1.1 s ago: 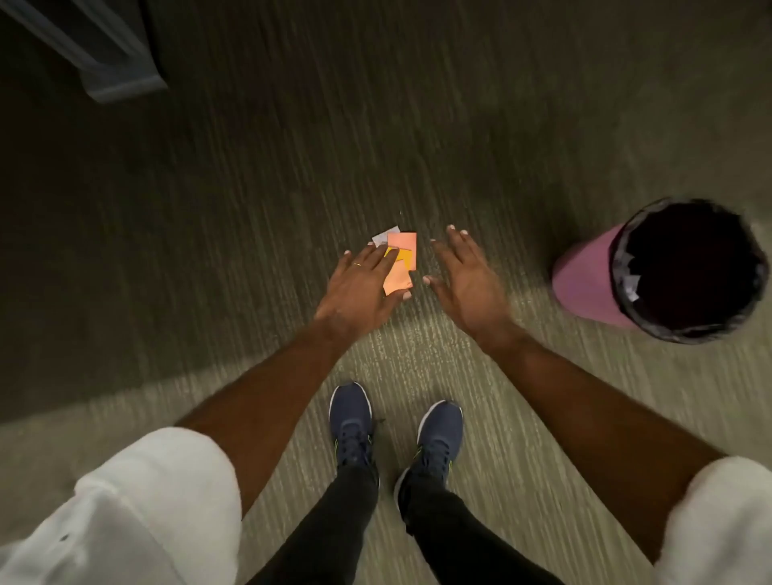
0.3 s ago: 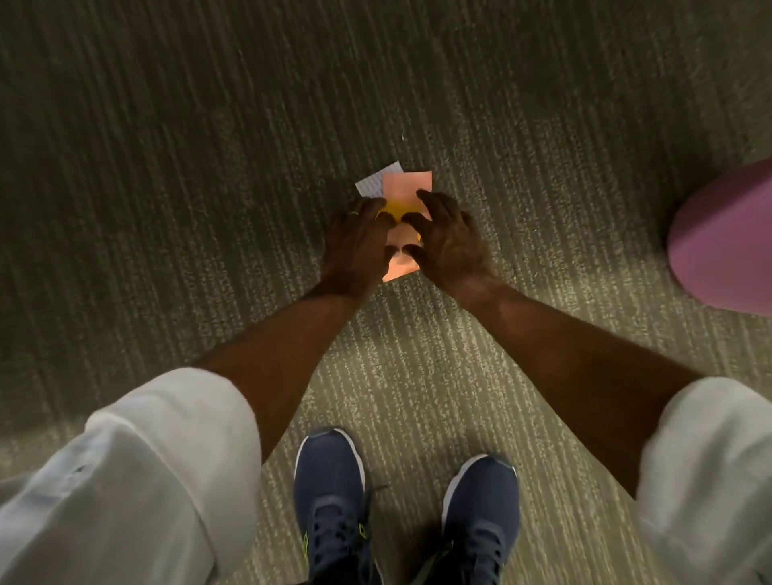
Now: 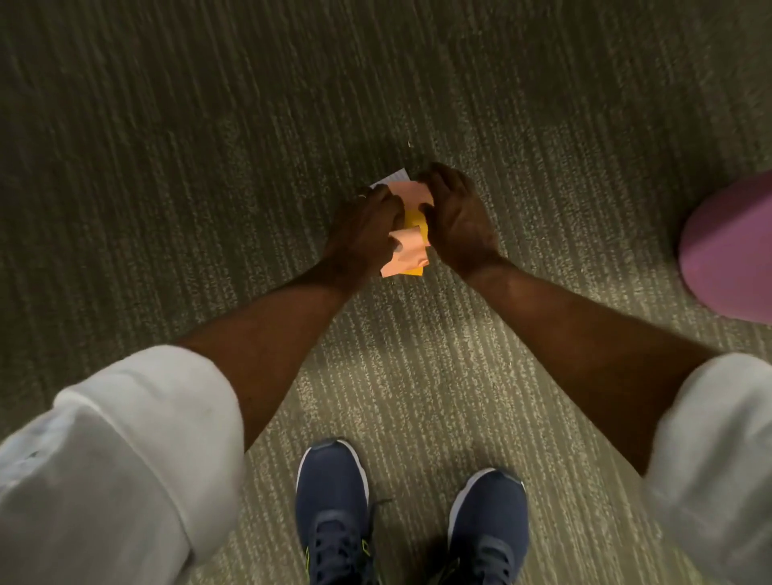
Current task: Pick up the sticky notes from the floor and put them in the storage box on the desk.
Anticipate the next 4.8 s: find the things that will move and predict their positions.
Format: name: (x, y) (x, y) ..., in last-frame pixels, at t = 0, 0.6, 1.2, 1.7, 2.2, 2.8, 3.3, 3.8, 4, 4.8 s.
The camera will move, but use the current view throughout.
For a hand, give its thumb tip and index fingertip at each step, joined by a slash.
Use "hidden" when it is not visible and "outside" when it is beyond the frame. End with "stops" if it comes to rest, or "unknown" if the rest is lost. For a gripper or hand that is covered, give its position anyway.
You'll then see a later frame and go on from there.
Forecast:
yellow and peach sticky notes: (407, 248) (353, 262) (313, 260) hidden hidden hidden hidden hidden hidden hidden
pink and white sticky notes: (408, 198) (386, 223) (412, 209) hidden hidden hidden hidden hidden hidden hidden
left hand: (399, 247)/(396, 221) (344, 264)/(350, 226) (326, 268)/(322, 204) (161, 105)/outside unknown
right hand: (429, 207)/(428, 177) (401, 214)/(391, 175) (439, 209)/(430, 172) outside unknown

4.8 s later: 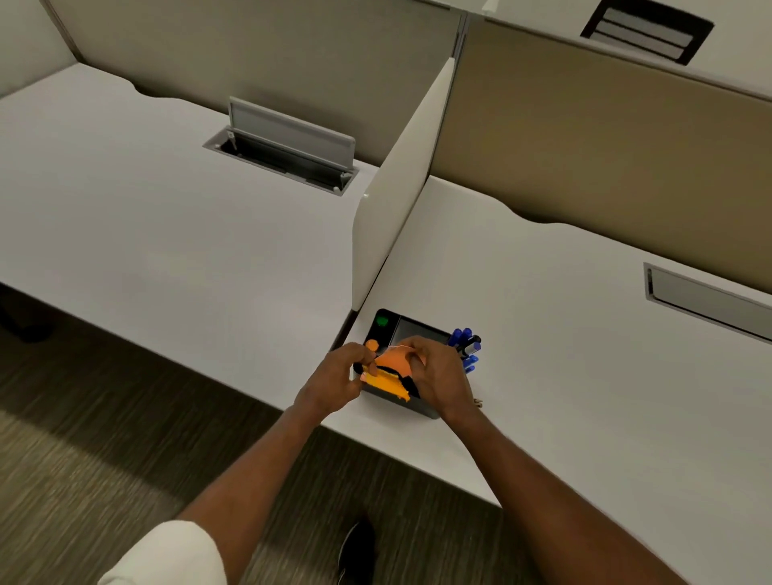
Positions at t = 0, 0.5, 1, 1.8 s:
yellow and peach sticky notes: (385, 384) (372, 368) (376, 373) (386, 378)
pink and white sticky notes: (397, 361) (380, 359) (383, 367) (387, 366)
left hand: (365, 381)/(374, 371) (375, 379)/(368, 336) (376, 373)/(381, 353) (376, 377)/(386, 348)
right hand: (412, 352)/(399, 346) (390, 356)/(382, 343) (388, 373)/(384, 357) (391, 382)/(387, 353)

